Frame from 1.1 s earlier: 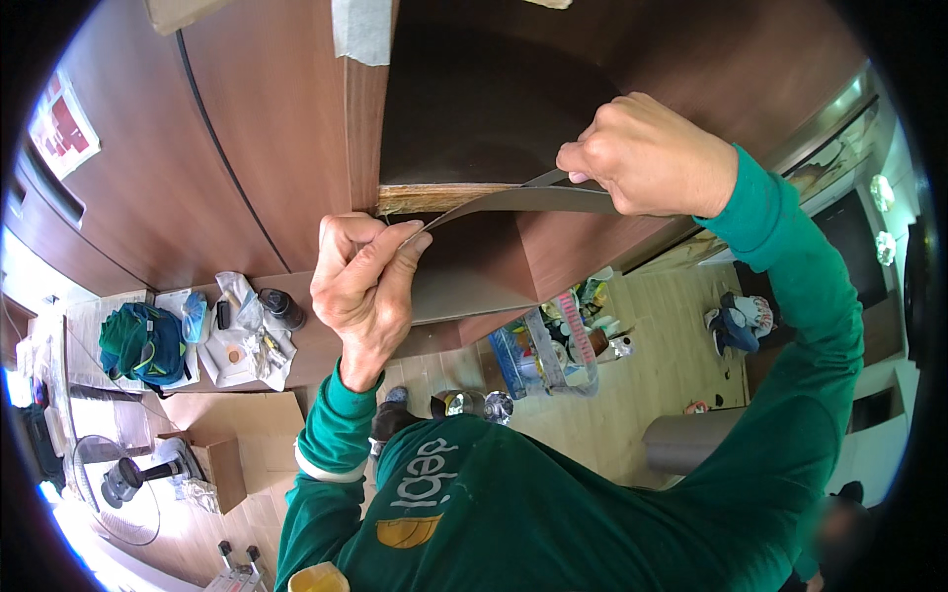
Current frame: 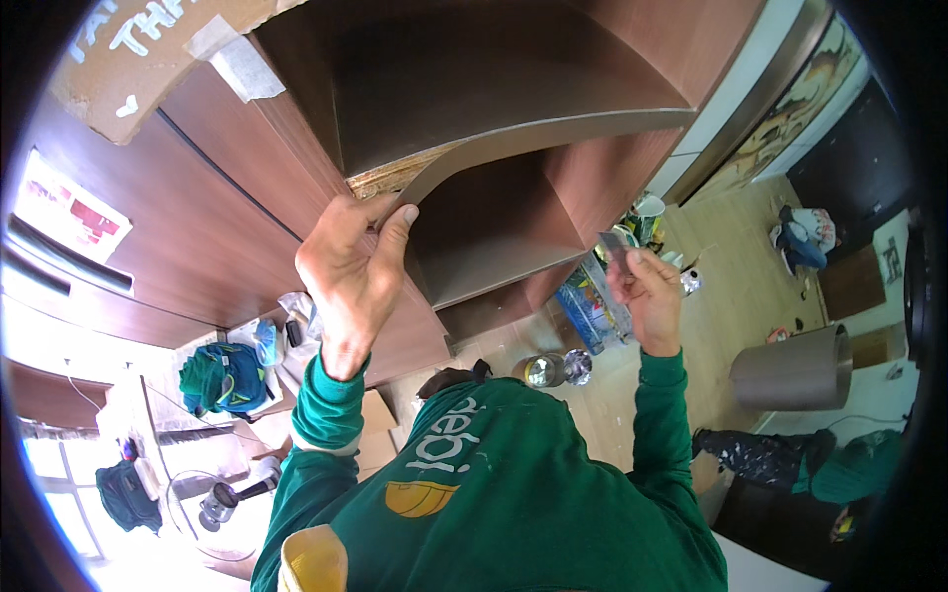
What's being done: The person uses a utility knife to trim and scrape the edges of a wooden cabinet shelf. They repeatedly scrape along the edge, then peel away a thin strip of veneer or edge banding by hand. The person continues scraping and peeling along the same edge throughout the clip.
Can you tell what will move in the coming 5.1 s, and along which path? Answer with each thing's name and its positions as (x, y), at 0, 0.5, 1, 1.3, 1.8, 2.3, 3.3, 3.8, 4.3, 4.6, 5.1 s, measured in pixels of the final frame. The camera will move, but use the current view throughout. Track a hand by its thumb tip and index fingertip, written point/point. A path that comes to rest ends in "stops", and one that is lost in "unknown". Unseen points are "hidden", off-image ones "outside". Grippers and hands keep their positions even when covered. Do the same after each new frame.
brown edge banding strip: (533, 135) (514, 142) (517, 144) (517, 144) (521, 148) (524, 153) (551, 161) (563, 173) (571, 178) (577, 176) (557, 159)
utility knife blade: (613, 249) (468, 259) (458, 197) (477, 171) (512, 153) (518, 156) (546, 133) (561, 128) (576, 124) (574, 124) (568, 137)
left hand: (408, 213)/(395, 196) (450, 247)/(444, 224) (485, 269)/(490, 237) (501, 274)/(508, 244) (499, 287)/(507, 260) (497, 296)/(507, 267) (492, 318)/(499, 289) (492, 335)/(501, 309) (492, 349)/(501, 322) (494, 351)/(511, 328) (455, 324)/(462, 300)
right hand: (631, 253)/(614, 251) (485, 270)/(476, 257) (468, 229)/(470, 215) (496, 205)/(483, 200) (518, 178)/(506, 173) (526, 177)/(513, 170) (556, 166)/(545, 157) (577, 161)/(566, 154) stops

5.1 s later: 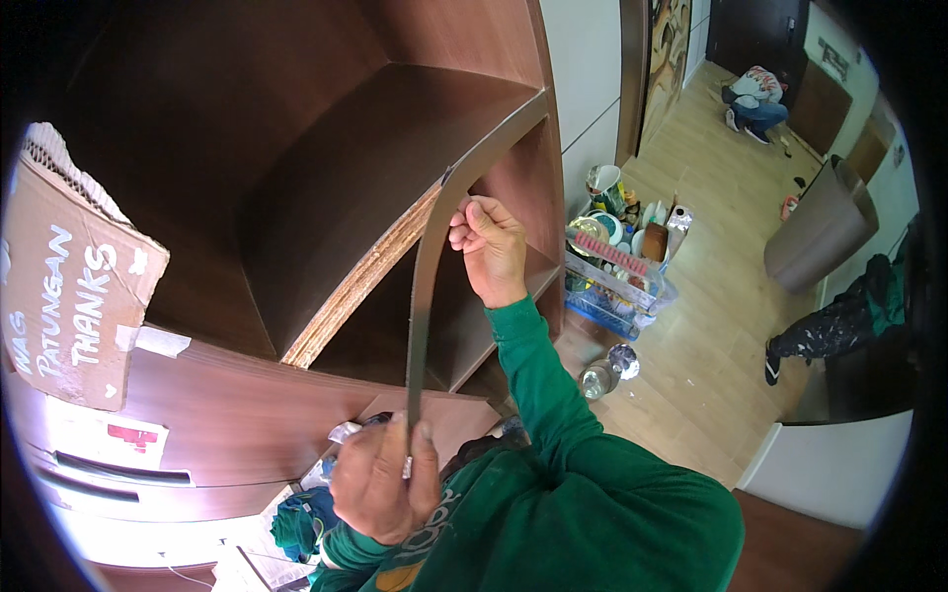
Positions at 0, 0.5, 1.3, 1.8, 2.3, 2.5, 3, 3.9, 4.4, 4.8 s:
brown edge banding strip: (430, 244) (412, 241) (448, 230) (445, 241) (446, 234) (449, 232) (445, 242) (492, 257) (542, 245) (534, 264)
utility knife blade: (456, 195) (455, 192) (472, 188) (473, 182) (473, 180) (484, 216) (533, 208) (530, 211) (560, 230) (541, 186)
left hand: (421, 429)/(407, 414) (387, 316)/(376, 315) (439, 271)/(417, 296) (438, 276)/(416, 306) (438, 278)/(414, 310) (439, 276)/(418, 307) (444, 274)/(426, 299) (499, 281)/(480, 299) (566, 301)/(543, 326) (558, 288)/(541, 315)
right hand: (477, 205)/(464, 203) (470, 200)/(455, 199) (490, 208)/(472, 211) (494, 205)/(475, 209) (492, 203)/(475, 205) (498, 222)/(481, 225) (530, 237)/(522, 221) (495, 212)/(492, 226) (545, 229)/(548, 250) (515, 179)/(509, 221)

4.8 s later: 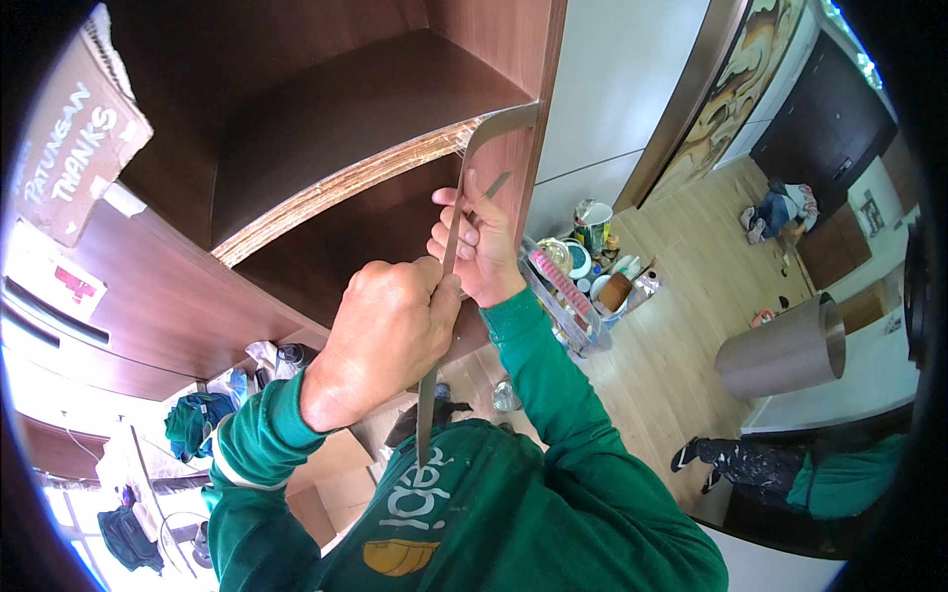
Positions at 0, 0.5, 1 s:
brown edge banding strip: (450, 252) (492, 270) (555, 264)
utility knife blade: (495, 186) (545, 207) (551, 224)
left hand: (456, 280)/(431, 298) (495, 307)/(469, 322) (560, 381)/(536, 397)
right hand: (474, 171)/(450, 206) (516, 190)/(513, 221) (564, 239)/(568, 267)

